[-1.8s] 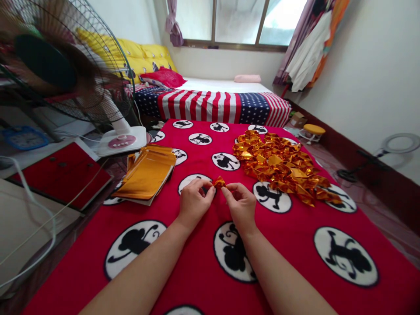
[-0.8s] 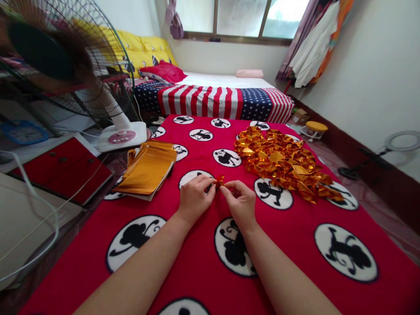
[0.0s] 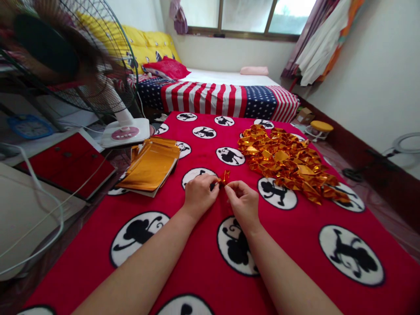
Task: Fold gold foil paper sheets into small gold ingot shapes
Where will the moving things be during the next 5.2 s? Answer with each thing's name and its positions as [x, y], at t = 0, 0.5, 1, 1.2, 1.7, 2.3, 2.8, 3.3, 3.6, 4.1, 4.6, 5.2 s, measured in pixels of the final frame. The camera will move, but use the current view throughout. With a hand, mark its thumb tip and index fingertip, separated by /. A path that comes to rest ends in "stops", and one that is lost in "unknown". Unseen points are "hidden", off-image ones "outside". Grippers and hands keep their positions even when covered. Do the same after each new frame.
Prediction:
small gold foil ingot: [224, 179] [224, 179] [225, 180] [222, 179] [226, 175] [225, 176] [222, 177] [222, 174] [224, 170] [223, 172] [220, 173] [219, 177]
left hand: [217, 184]/[219, 182] [216, 184]/[217, 183] [217, 184]/[218, 184] [216, 184]/[217, 185] [215, 183]/[216, 184] [219, 182]/[218, 185] [216, 182]/[216, 180] [214, 173]/[213, 169] [217, 177]/[216, 175] [217, 176]/[215, 172] [215, 176]/[214, 173] [210, 171]/[210, 171]
right hand: [227, 186]/[226, 189] [227, 186]/[227, 189] [226, 187]/[226, 190] [229, 186]/[228, 189] [237, 182]/[237, 185] [235, 181]/[237, 185] [230, 186]/[230, 190] [234, 184]/[233, 185] [234, 183]/[234, 182] [237, 183]/[233, 185] [240, 184]/[230, 183] [240, 184]/[227, 183]

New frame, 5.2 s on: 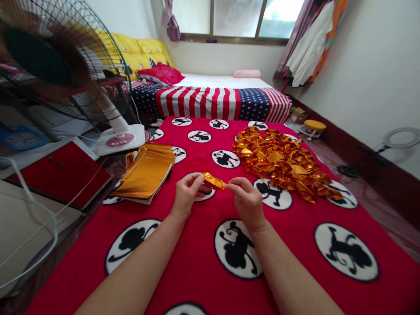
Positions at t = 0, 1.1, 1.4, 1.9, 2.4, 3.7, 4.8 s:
small gold foil ingot: [214, 181] [250, 174] [254, 173] hidden hidden hidden hidden
left hand: [205, 176]/[205, 175] [215, 186]/[211, 181] [214, 186]/[210, 181] [209, 181]/[207, 177] [205, 180]/[205, 176] [153, 186]/[153, 173] unknown
right hand: [235, 187]/[222, 187] [261, 178]/[257, 174] [264, 179]/[263, 175] [232, 187]/[232, 177] [210, 201]/[211, 185] [215, 197]/[211, 186] [224, 193]/[220, 177]

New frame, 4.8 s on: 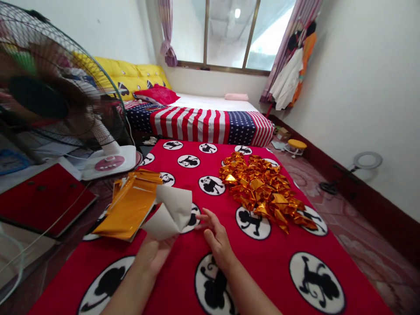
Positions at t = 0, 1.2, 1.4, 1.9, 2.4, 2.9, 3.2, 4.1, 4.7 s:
right hand: [204, 228]/[203, 210] [213, 233]/[203, 229] [212, 231]/[206, 231] [209, 233]/[207, 239] [209, 221]/[211, 227] [208, 217]/[210, 222] [210, 214]/[213, 219] [209, 215]/[209, 221] [209, 215]/[210, 222]

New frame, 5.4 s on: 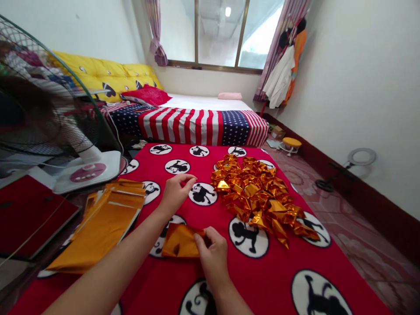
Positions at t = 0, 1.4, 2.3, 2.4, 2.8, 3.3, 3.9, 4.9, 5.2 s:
gold foil sheet with white back: [182, 242] [186, 242] [187, 263] stops
small gold foil ingot: hidden [232, 160] [200, 220] [199, 224] [196, 228] stops
left hand: [195, 180]/[196, 180] [229, 163]/[229, 162] [190, 214]/[191, 215] [189, 219]/[188, 216] [188, 225]/[190, 227] [188, 223]/[190, 229] [187, 227]/[186, 240] [186, 224]/[181, 240] [187, 224]/[181, 240]
right hand: [198, 235]/[199, 244] [197, 238]/[195, 242] [211, 227]/[212, 221] [211, 225]/[210, 225] [207, 226]/[207, 228] [206, 227]/[205, 229] [205, 228]/[204, 231] [205, 227]/[204, 235] [208, 227]/[208, 242]

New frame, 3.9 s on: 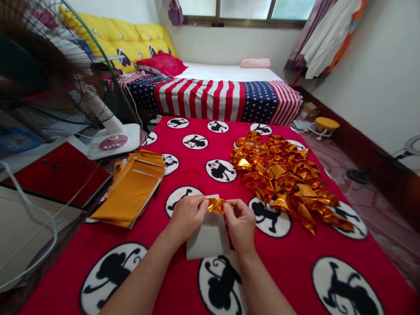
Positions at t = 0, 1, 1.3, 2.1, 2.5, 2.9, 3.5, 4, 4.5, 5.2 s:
small gold foil ingot: [216, 206] [215, 203] [216, 204] [216, 205] [217, 203] [217, 203] [235, 180] [270, 135] hidden hidden
left hand: [207, 200]/[205, 212] [206, 197]/[201, 211] [206, 197]/[201, 211] [207, 199]/[204, 213] [206, 197]/[205, 210] [207, 198]/[206, 209] [196, 190]/[199, 205] [197, 189]/[199, 205] [196, 189]/[200, 204] [185, 185]/[195, 199]
right hand: [225, 204]/[223, 206] [225, 202]/[223, 209] [228, 202]/[227, 217] [225, 202]/[227, 218] [226, 201]/[226, 205] [227, 202]/[227, 205] [250, 180]/[249, 183] [275, 134]/[274, 135] [270, 131]/[269, 131] [234, 266]/[236, 239]

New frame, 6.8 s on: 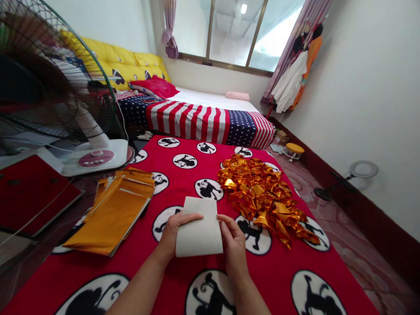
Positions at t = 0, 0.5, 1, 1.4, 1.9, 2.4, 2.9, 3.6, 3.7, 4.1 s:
gold foil sheet with white back: [199, 228] [208, 221] [207, 230] [209, 227] [210, 223] [210, 222] [208, 224] [209, 216] stops
left hand: [198, 222]/[202, 219] [198, 220]/[199, 229] [201, 222]/[203, 224] [200, 220]/[203, 217] [200, 221]/[203, 219] [202, 223]/[203, 218] [200, 219]/[202, 219] [200, 218]/[204, 220] [200, 219]/[204, 222] [200, 220]/[201, 221]
right hand: [220, 224]/[218, 218] [213, 227]/[210, 221] [212, 227]/[211, 228] [220, 223]/[217, 223] [217, 224]/[214, 220] [221, 221]/[215, 226] [220, 222]/[216, 229] [216, 223]/[210, 216] [215, 224]/[210, 217] [216, 223]/[211, 223]

